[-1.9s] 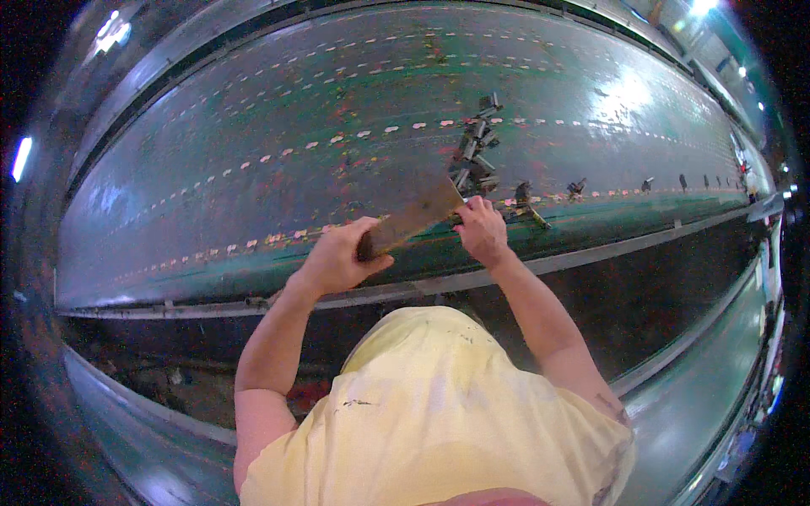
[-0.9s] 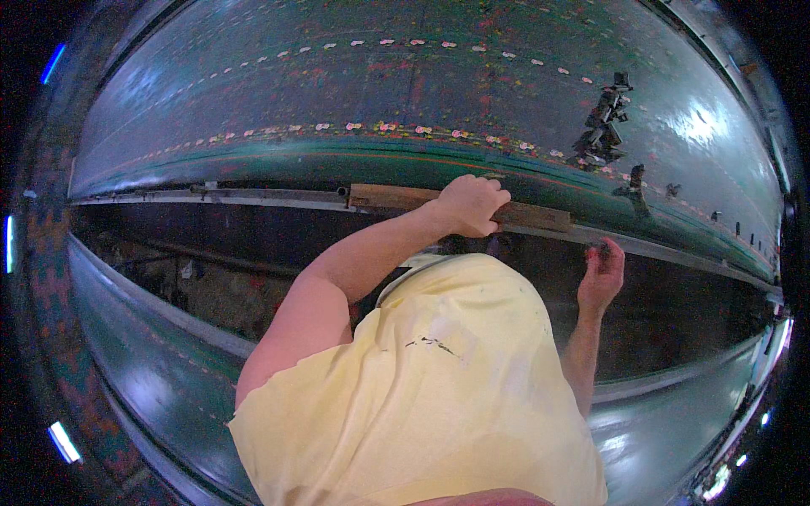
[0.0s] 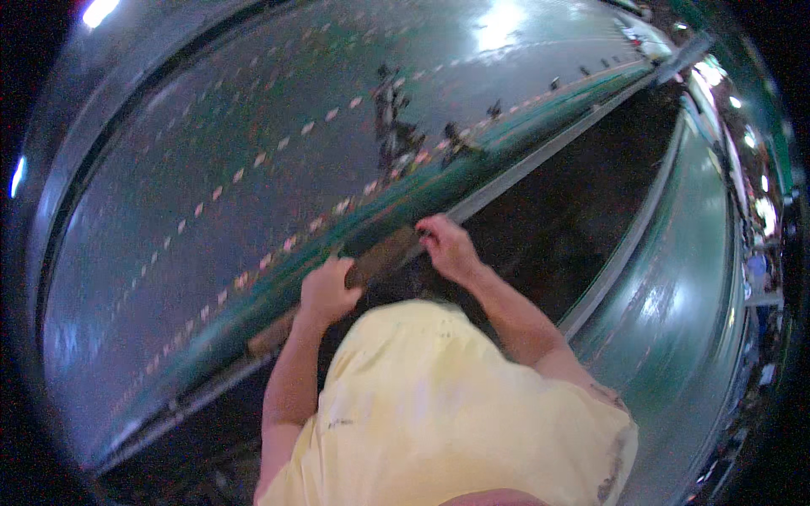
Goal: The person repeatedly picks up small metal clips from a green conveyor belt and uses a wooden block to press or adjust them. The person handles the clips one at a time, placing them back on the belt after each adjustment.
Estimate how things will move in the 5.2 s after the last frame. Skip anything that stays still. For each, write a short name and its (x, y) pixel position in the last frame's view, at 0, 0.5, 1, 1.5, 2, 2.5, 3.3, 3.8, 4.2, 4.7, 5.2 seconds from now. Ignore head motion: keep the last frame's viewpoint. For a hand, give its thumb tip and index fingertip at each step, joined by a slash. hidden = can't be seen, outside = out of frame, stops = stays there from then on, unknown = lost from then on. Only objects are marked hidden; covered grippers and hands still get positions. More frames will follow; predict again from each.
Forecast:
metal T-handle wrench: (456, 145) (456, 145) (456, 145) (456, 145) (456, 145) (456, 145) (433, 156) (467, 215) (445, 254) (432, 258) (432, 259)
left hand: (358, 289)/(351, 265) (400, 256)/(401, 218) (409, 245)/(418, 219) (411, 238)/(412, 226) (413, 241)/(413, 229) (407, 247)/(405, 234) (395, 251)/(403, 232) (406, 241)/(412, 228) stops
right hand: (425, 240)/(420, 226) (420, 235)/(412, 222) (419, 237)/(423, 222) (418, 244)/(425, 241) (418, 246)/(423, 243) (409, 248)/(410, 249) (442, 164)/(434, 149) (459, 223)/(455, 198) (445, 259)/(439, 240) (436, 260)/(431, 247) (433, 249)/(428, 265)

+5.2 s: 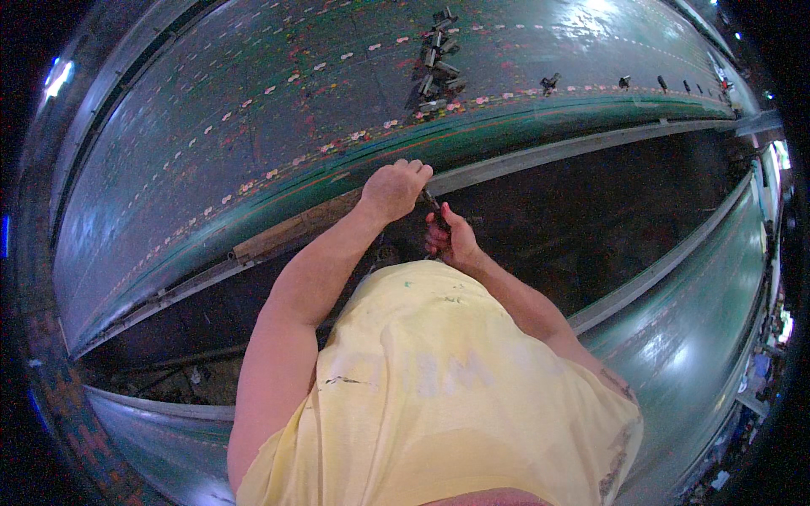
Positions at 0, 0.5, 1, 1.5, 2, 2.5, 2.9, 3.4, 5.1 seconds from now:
long wooden block: (329, 213) (330, 214) (329, 213) (332, 215) (326, 212) (327, 215) (324, 213) (287, 144) (543, 43)
metal T-handle wrench: (438, 215) (445, 212) (443, 211) (446, 218) (476, 232) (444, 202) (503, 181) (531, 160) (589, 94)
left hand: (413, 188)/(421, 176) (413, 189)/(426, 173) (416, 186)/(425, 175) (414, 193)/(424, 180) (405, 192)/(399, 174) (394, 193)/(391, 182) (388, 198)/(387, 173) (266, 192)/(257, 180) (546, 50)/(536, 39)
right hand: (443, 206)/(432, 220) (441, 217)/(451, 214) (444, 216)/(450, 211) (437, 208)/(434, 222) (467, 225)/(465, 234) (441, 201)/(443, 192) (489, 181)/(490, 176) (522, 157)/(520, 147) (603, 97)/(603, 78)

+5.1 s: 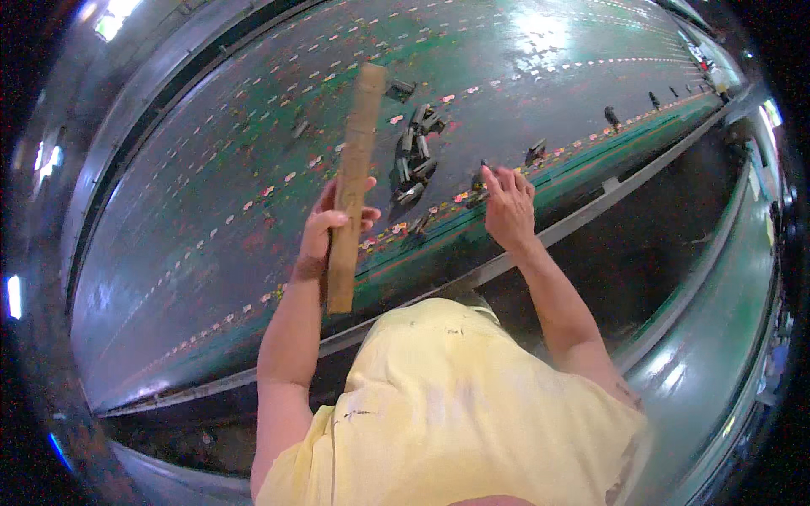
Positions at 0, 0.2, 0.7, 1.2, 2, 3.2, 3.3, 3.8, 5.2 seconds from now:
long wooden block: (352, 183) (309, 203) (354, 289) (358, 317) (354, 319) (350, 324) (350, 323) (350, 320) (343, 321)
metal T-handle wrench: (481, 183) (489, 180) (489, 180) (489, 180) (489, 180) (489, 180) (489, 180) (489, 180) (453, 314)
small metal clip: (423, 224) (423, 224) (457, 207) (455, 273) (437, 291) (437, 300) (438, 301) (444, 296) (440, 306)
left hand: (340, 209)/(354, 170) (306, 221)/(308, 185) (359, 305)/(351, 271) (362, 332)/(359, 305) (352, 336)/(352, 310) (438, 293)/(448, 268) (439, 295)/(447, 272) (439, 293)/(447, 275) (435, 276)/(438, 268)
right hand: (491, 192)/(485, 166) (446, 209)/(428, 195) (459, 214)/(463, 199) (466, 268)/(469, 247) (449, 283)/(443, 269) (448, 293)/(453, 279) (444, 292)/(452, 284) (448, 285)/(450, 283) (454, 323)/(454, 302)

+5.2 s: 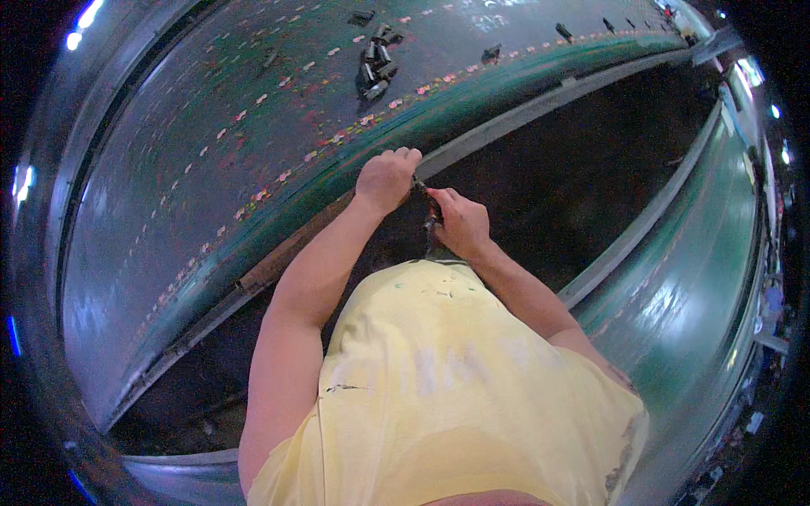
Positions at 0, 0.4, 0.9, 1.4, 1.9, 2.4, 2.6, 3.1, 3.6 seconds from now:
metal T-handle wrench: (432, 205) (429, 197) (428, 201) (436, 207) (429, 201) (432, 206) (432, 205) (425, 220) (405, 236)
small metal clip: (415, 183) (414, 183) (414, 181) (414, 180) (415, 178) (414, 179) (412, 178) (408, 171) (410, 164)
right hand: (434, 215)/(430, 191) (436, 207)/(428, 189) (423, 192)/(418, 205) (426, 208)/(429, 210) (425, 203)/(434, 197) (422, 197)/(420, 206) (434, 191)/(420, 209) (410, 230)/(413, 229) (391, 229)/(394, 226)

